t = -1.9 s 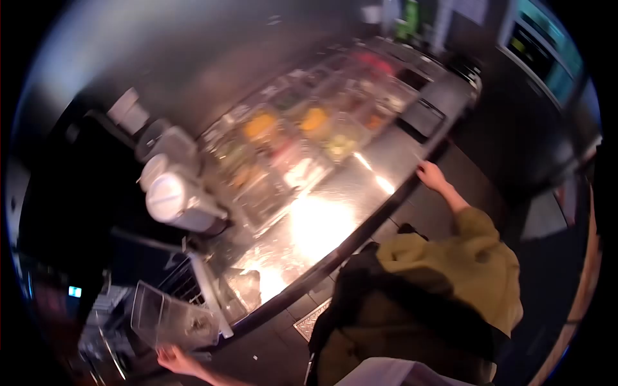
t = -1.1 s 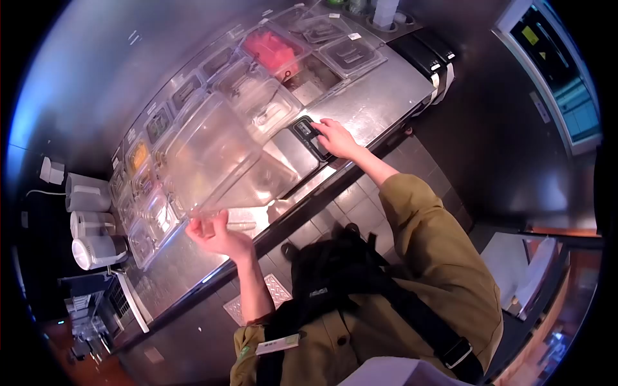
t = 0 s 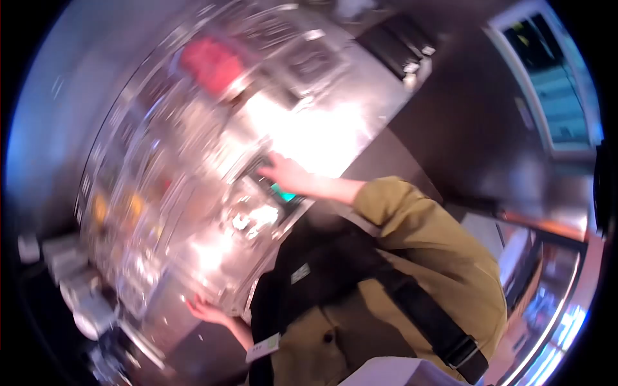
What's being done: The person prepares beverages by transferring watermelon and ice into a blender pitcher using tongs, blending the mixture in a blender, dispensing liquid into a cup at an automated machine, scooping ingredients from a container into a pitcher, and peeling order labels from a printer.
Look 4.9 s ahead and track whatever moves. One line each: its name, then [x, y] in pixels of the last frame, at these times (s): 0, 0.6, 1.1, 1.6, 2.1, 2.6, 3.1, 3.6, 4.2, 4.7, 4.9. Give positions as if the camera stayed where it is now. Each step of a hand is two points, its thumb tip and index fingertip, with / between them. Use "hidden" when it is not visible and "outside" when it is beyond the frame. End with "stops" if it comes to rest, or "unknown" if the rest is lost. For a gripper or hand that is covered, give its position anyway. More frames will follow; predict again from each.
white and green order label: hidden hidden hidden hidden [448, 94] [449, 73] [482, 48] [469, 59] [478, 62] [477, 28] [439, 26]
label backing paper strip: [410, 77] [405, 85] [424, 109] [412, 104] [419, 90] [424, 81] stops
clear plastic cup with logo: hidden [373, 3] [373, 3] [373, 3] [373, 3] [373, 3] [375, 1] outside outside [452, 16] [422, 21]
left hand: [195, 301]/[188, 299] [255, 275]/[258, 273] [417, 131]/[411, 132] [437, 116]/[433, 116] [438, 88]/[441, 90] [439, 82]/[438, 88] [379, 2]/outside outside [447, 3]/outside [443, 56]/[467, 53] [423, 72]/[445, 67]
right hand: [278, 178]/[260, 171] [417, 96]/[418, 87] [453, 102]/[450, 100] [440, 111]/[436, 102] [451, 92]/[451, 87] [467, 79]/[464, 75] [488, 49]/[491, 48] [476, 61]/[478, 60] [481, 63]/[480, 59] [479, 22]/[474, 13] [443, 19]/[437, 8]

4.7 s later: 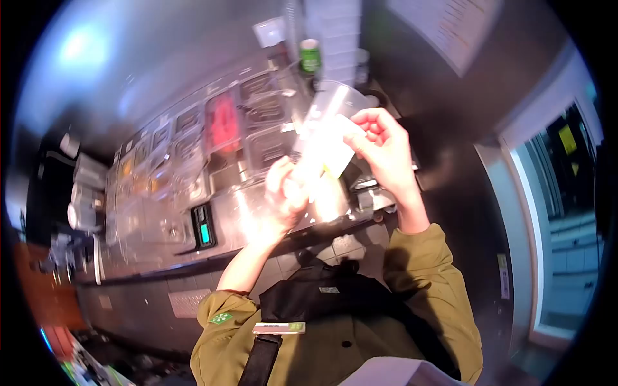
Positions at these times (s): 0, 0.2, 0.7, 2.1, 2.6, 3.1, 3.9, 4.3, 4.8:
white and green order label: [334, 147] [268, 149] [214, 218] [222, 216] [223, 214] [220, 217] hidden hidden hidden
clear plastic cup with logo: [323, 130] [246, 146] [199, 209] [218, 212] [221, 211] [211, 209] [207, 205] stops
clear watermelon bin lid: [223, 121] [223, 121] [223, 121] [229, 84] [248, 86] stops
metal tongs: hidden hidden hidden [175, 135] [194, 131] [222, 128] [230, 132] [233, 127] [226, 103]
watermelon slice: hidden hidden hidden hidden hidden hidden hidden [211, 133] [203, 111]
watermelon slice: hidden hidden hidden hidden hidden hidden hidden [214, 129] [211, 105]
left hand: [305, 180]/[310, 182] [265, 193]/[258, 193] [218, 223]/[207, 204] [223, 221]/[205, 209] [206, 259]/[199, 249] [218, 220]/[192, 212] [186, 277]/[176, 269] [123, 283]/[116, 283] [102, 256]/[98, 253]
right hand: [348, 135]/[354, 121] [274, 140]/[279, 126] [214, 207]/[211, 188] [199, 98]/[201, 95] [161, 144]/[165, 140] [215, 135]/[217, 140] [229, 129]/[235, 126] [231, 125]/[235, 123] [225, 108]/[227, 109]

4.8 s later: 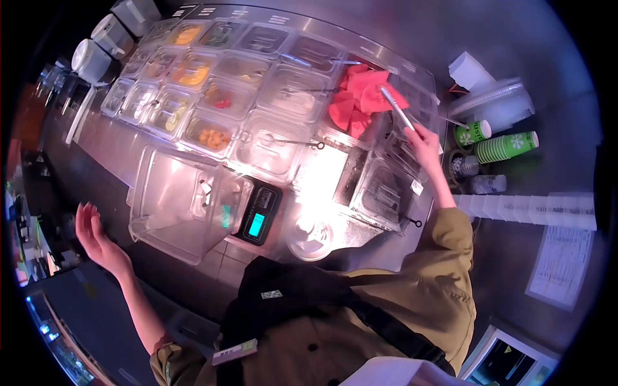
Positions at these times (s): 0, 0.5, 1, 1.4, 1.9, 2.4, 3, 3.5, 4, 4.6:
metal tongs: [398, 109] [191, 181] [320, 140] [292, 164] [291, 144] [368, 103] [360, 118] [376, 74] [326, 109] [397, 93]
watermelon slice: [379, 98] [182, 194] [187, 215] stops
watermelon slice: [386, 96] [248, 200] [248, 200] [254, 159] [231, 125] [199, 208] stops
watermelon slice: hidden hidden hidden hidden hidden hidden [348, 112] [340, 58] [205, 189] [205, 189]
left hand: [92, 218]/[83, 204] [94, 186]/[113, 166] [100, 193]/[109, 176] [107, 200]/[115, 186] [108, 201]/[117, 184] [93, 232]/[96, 215] [87, 242]/[89, 228] [90, 242]/[92, 228] [94, 248]/[95, 233] [99, 237]/[96, 227]
right hand: [406, 129]/[404, 129] [216, 185]/[216, 159] [330, 153]/[331, 140] [302, 166]/[307, 174] [315, 169]/[316, 173] [382, 126]/[387, 125] [367, 124]/[373, 120] [385, 112]/[383, 100] [320, 142]/[319, 107] [404, 120]/[402, 118]

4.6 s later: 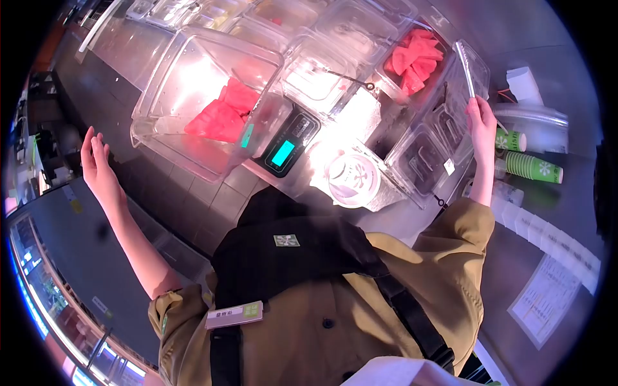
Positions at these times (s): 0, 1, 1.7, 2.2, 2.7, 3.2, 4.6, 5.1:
clear plastic cup with logo: [352, 179] [352, 179] [352, 179] [352, 179] [352, 179] [352, 179] [126, 74] [135, 81]
metal tongs: [467, 71] [419, 68] [449, 31] outside [413, 21] [439, 38] [436, 69] [437, 53]
watermelon slice: hidden [403, 61] outside [244, 97] stops
left hand: [92, 140]/[92, 129] [92, 156]/[87, 147] [106, 141]/[102, 131] [102, 177]/[98, 168] [103, 170]/[99, 160] [174, 214]/[174, 205] [118, 71]/[100, 77] [136, 79]/[113, 84]
right hand: [474, 99]/[469, 96] [424, 73]/[434, 79] [468, 79]/[462, 62] [381, 59]/[382, 26] [422, 66]/[412, 59] [443, 82]/[434, 67] [442, 80]/[447, 82] [449, 61]/[450, 60]

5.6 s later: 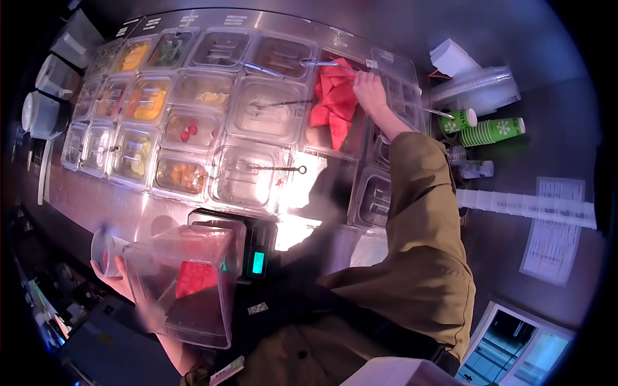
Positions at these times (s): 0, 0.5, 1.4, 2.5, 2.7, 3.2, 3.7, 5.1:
clear plastic cup with logo: [111, 253] [108, 256] [107, 264] [112, 306] [104, 304] [103, 301] [109, 296] [109, 242]
metal tongs: [348, 81] [349, 91] [373, 107] [170, 321] [198, 348] [185, 333] [181, 283] [79, 320]
left hand: [114, 256]/[95, 259] [112, 258]/[94, 262] [110, 266]/[92, 268] [108, 309]/[88, 306] [97, 309]/[79, 303] [101, 306]/[78, 300] [116, 299]/[88, 288] [127, 254]/[95, 235]
right hand: [362, 84]/[364, 77] [363, 94]/[366, 91] [384, 113]/[379, 121] [193, 323]/[196, 313] [222, 348]/[224, 338] [207, 333]/[207, 324] [198, 285]/[203, 280] [82, 328]/[65, 315]

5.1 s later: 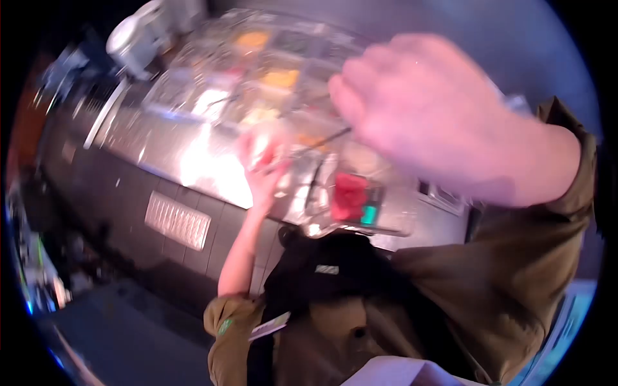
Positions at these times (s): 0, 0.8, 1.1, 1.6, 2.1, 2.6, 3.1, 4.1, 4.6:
clear blender pitcher: [355, 193] [368, 187] [342, 220] [68, 282] [34, 192] [30, 146] [44, 99] [49, 94] [49, 94]
clear plastic cup with logo: [265, 150] [243, 148] [243, 148] [243, 148] [243, 148] hidden hidden hidden hidden
metal tongs: [323, 141] [423, 123] hidden hidden hidden hidden hidden hidden hidden
watermelon slice: [346, 205] [347, 204] [322, 247] [99, 291] [46, 202] [36, 154] [49, 104] [53, 96] [53, 96]
watermelon slice: hidden [350, 198] [326, 235] hidden hidden hidden hidden hidden hidden
watermelon slice: [351, 184] [350, 179] [325, 214] [95, 276] hidden hidden hidden hidden hidden
left hand: [289, 162]/[248, 138] [334, 232]/[323, 217] [301, 277]/[284, 265] [85, 318]/[78, 310] [39, 212]/[37, 216] [31, 157]/[29, 161] [44, 107]/[43, 109] [65, 74]/[60, 77] [52, 93]/[51, 89]
right hand: [382, 122]/[377, 96] [422, 121]/[431, 118] [444, 88]/[445, 79] [68, 153]/[66, 143] [69, 127]/[71, 124] [73, 107]/[76, 105] [81, 98]/[83, 88] [89, 88]/[92, 88] [106, 91]/[107, 92]

